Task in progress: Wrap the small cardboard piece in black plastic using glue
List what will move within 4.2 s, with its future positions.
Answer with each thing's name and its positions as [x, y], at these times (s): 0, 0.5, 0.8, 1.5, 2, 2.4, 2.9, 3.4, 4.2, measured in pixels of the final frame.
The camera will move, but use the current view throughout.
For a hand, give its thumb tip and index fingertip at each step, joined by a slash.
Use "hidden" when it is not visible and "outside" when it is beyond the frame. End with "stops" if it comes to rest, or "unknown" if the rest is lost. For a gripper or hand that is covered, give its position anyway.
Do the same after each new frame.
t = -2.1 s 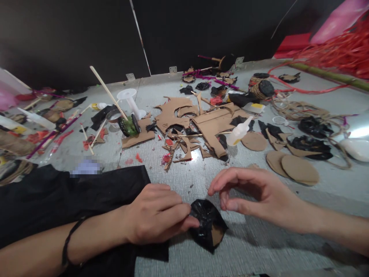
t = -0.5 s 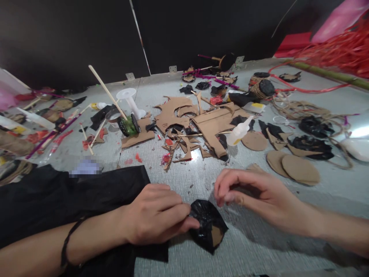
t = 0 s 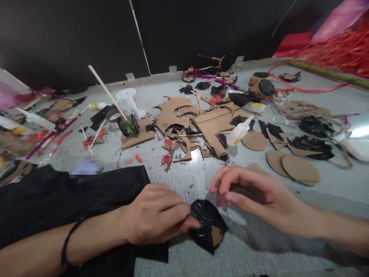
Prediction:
left hand: [199, 222]/[187, 216] [199, 223]/[186, 215] [199, 223]/[187, 215] [199, 223]/[187, 215] [199, 223]/[186, 216] [200, 222]/[187, 215] [199, 222]/[186, 215] [197, 222]/[190, 214] [186, 224]/[187, 234]
right hand: [224, 194]/[223, 199] [226, 199]/[227, 206] [223, 206]/[224, 205] [220, 209]/[220, 219] [217, 206]/[212, 207] [218, 209]/[216, 208] [221, 218]/[217, 208] [227, 228]/[206, 211] [226, 249]/[200, 234]

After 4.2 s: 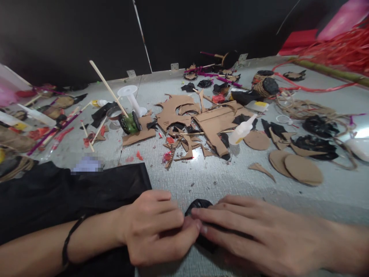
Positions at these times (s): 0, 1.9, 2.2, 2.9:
cardboard disc wrapped in black plastic: [203, 222] [203, 223] [204, 226] [202, 231]
left hand: [187, 222]/[188, 232] [185, 222]/[190, 226] [180, 228]/[191, 220] [182, 218]/[191, 213]

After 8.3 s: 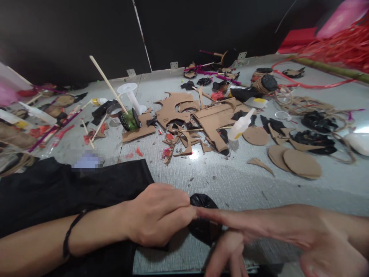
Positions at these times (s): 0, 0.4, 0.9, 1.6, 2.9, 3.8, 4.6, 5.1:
cardboard disc wrapped in black plastic: [205, 220] [205, 220] [205, 220] [206, 220] [207, 218] [210, 222] [213, 226] [214, 226]
left hand: [192, 215]/[186, 222] [192, 212]/[189, 224] [190, 210]/[189, 220] [191, 213]/[193, 222] [190, 214]/[193, 222] [208, 240]/[208, 210] [209, 262]/[210, 218] [210, 257]/[210, 217]

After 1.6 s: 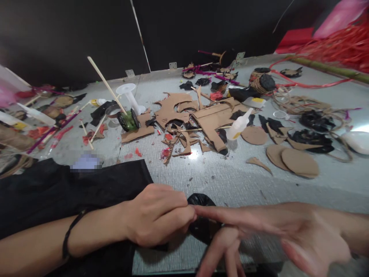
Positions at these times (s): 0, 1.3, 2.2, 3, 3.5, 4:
cardboard disc wrapped in black plastic: [204, 219] [205, 217] [209, 222] [212, 226] stops
white glue bottle with yellow label: [239, 125] [239, 125] [239, 125] [240, 126] hidden [239, 189]
left hand: [190, 212]/[192, 221] [189, 213]/[192, 222] [206, 240]/[207, 210] [208, 262]/[209, 218] [209, 257]/[209, 217] [209, 257]/[209, 217]
right hand: [294, 250]/[184, 210] outside/[188, 233] [252, 141]/[230, 120] [240, 129]/[247, 124] [251, 159]/[255, 154] [222, 200]/[229, 194]

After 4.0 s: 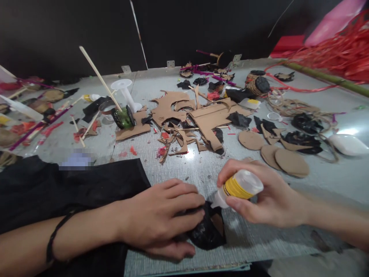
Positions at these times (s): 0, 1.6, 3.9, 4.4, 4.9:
cardboard disc wrapped in black plastic: [208, 227] [209, 226] [210, 226] [210, 227] [206, 219]
white glue bottle with yellow label: [238, 189] [257, 190] hidden [250, 191] [241, 174]
left hand: [204, 258]/[204, 217] [205, 251]/[205, 221] [200, 251]/[202, 228] [200, 254]/[201, 228] [198, 245]/[198, 221]
right hand: [218, 200]/[225, 194] [229, 199]/[262, 200] unknown

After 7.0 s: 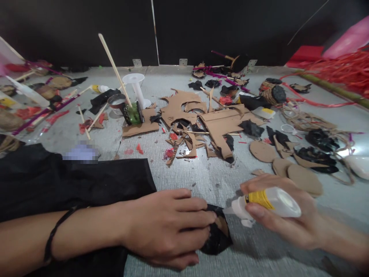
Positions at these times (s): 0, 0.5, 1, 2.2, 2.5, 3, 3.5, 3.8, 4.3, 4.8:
cardboard disc wrapped in black plastic: [216, 231] [216, 231] [217, 231] [218, 230] [218, 230] [218, 228] [215, 220] [216, 228] [209, 224] [209, 225]
white glue bottle with yellow label: [265, 204] [262, 202] hidden [262, 132] [258, 132] [263, 132] stops
left hand: [205, 260]/[205, 234] [208, 260]/[207, 233] [208, 258]/[209, 232] [210, 261]/[210, 232] [209, 261]/[209, 232] [210, 261]/[207, 233] [203, 245]/[203, 230] [202, 238]/[204, 224] [203, 225]/[205, 198] [199, 224]/[209, 201]

